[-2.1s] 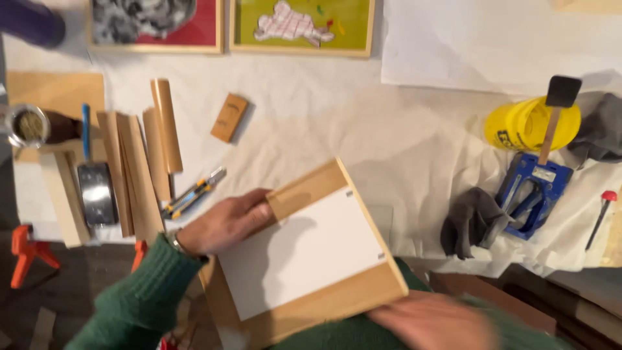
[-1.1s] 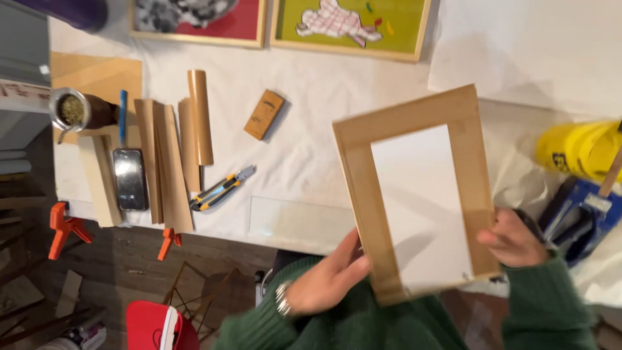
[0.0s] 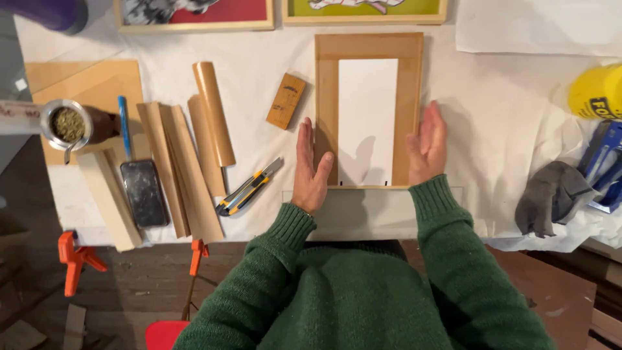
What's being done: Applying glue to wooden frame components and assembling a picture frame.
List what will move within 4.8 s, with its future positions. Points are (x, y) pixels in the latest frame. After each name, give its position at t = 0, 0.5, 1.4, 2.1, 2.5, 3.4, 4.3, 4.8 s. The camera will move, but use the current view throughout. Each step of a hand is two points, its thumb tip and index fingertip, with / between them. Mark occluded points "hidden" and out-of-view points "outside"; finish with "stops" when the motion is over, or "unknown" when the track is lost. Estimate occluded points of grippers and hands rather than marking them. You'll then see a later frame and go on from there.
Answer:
short brown paper tape strip: hidden hidden hidden hidden (378, 131) (369, 211) (365, 199) (375, 200)
left hand: (331, 157)/(303, 123) (290, 229)/(293, 251) (244, 248)/(255, 265) (239, 248)/(251, 262) (255, 233)/(259, 236) (330, 203)/(327, 200) (328, 191)/(324, 186) (329, 192)/(323, 193)
right hand: (410, 134)/(433, 106) (319, 323)/(319, 308) (238, 130)/(224, 115) (244, 142)/(230, 125) (414, 141)/(418, 144) (468, 214)/(465, 213) outside outside

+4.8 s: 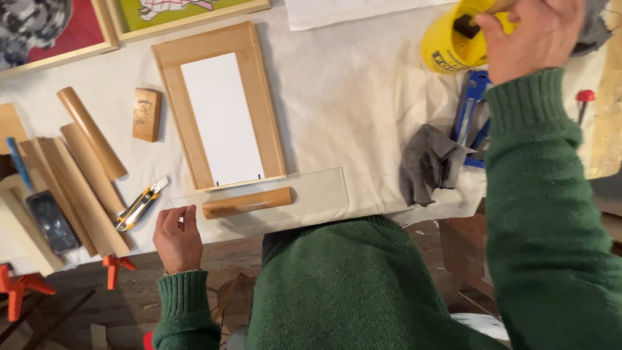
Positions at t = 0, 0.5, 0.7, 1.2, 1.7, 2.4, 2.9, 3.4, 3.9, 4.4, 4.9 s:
short brown paper tape strip: (248, 203) (248, 203) (248, 203) (231, 214) (227, 209) stops
black foam brush with wooden handle: (481, 19) (459, 101) (328, 180) (270, 213) (288, 225) (242, 233) (270, 227) (289, 210) (234, 216) (277, 226) (201, 240)
left hand: (192, 207)/(189, 209) (187, 216)/(184, 216) (191, 217)/(191, 216) (192, 232)/(193, 228) (180, 242)/(177, 227) (181, 244)/(177, 225) (196, 244)/(195, 218) (193, 241)/(194, 216) (193, 237)/(193, 218) (194, 233)/(191, 218) (164, 241)/(166, 231)
right hand: (496, 31)/(509, 23) (462, 128)/(455, 133) (369, 173)/(361, 178) (301, 205)/(299, 203) (327, 212)/(323, 215) (272, 216)/(276, 219) (290, 215)/(300, 219) (300, 205)/(300, 200) (258, 218)/(258, 212) (286, 223)/(291, 222) (207, 242)/(210, 248)

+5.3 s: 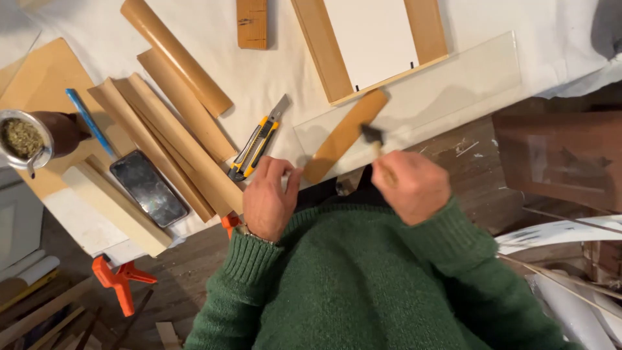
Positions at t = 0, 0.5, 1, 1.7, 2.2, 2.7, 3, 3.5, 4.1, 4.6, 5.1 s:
short brown paper tape strip: (345, 135) (350, 135) (350, 135) (351, 125) (356, 128) (360, 126) (370, 117) (381, 119) (434, 95) (508, 72) (508, 72)
black foam brush with wooden handle: (378, 151) (429, 144) (408, 124) (439, 122) (487, 127) (396, 135) (449, 119) (411, 134) (472, 106) (513, 92) (412, 145)
yellow and black utility knife: (257, 142) (277, 142) (286, 173) (296, 146) (303, 147) (302, 144) (335, 136) (331, 152) (374, 110) hidden hidden
left hand: (299, 171)/(287, 168) (276, 162)/(259, 141) (306, 187)/(305, 181) (320, 157)/(313, 159) (317, 155)/(300, 154) (320, 152)/(305, 153) (350, 144)/(333, 143) (352, 159)/(335, 154) (378, 134)/(373, 92) (438, 75)/(422, 67) (450, 63)/(437, 62)
right hand: (376, 168)/(384, 168) (431, 148)/(446, 148) (425, 89)/(422, 103) (448, 94)/(444, 100) (502, 96)/(495, 98) (396, 103)/(398, 108) (444, 92)/(442, 95) (403, 109)/(405, 113) (467, 86)/(468, 91) (525, 91)/(524, 92) (412, 153)/(416, 147)

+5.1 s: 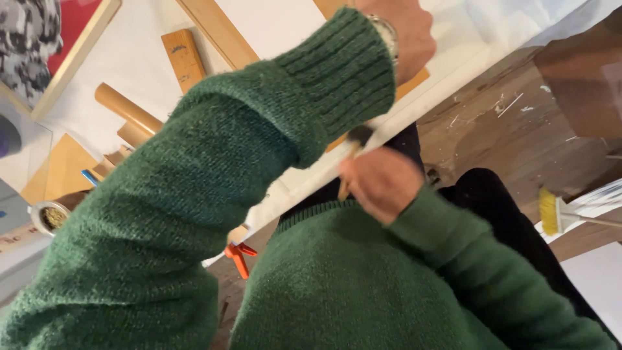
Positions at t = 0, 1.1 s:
black foam brush with wooden handle: (351, 160) (296, 175)
left hand: (379, 65)/(365, 68) (375, 47)/(372, 44)
right hand: (354, 169)/(354, 162) (317, 177)/(315, 175)

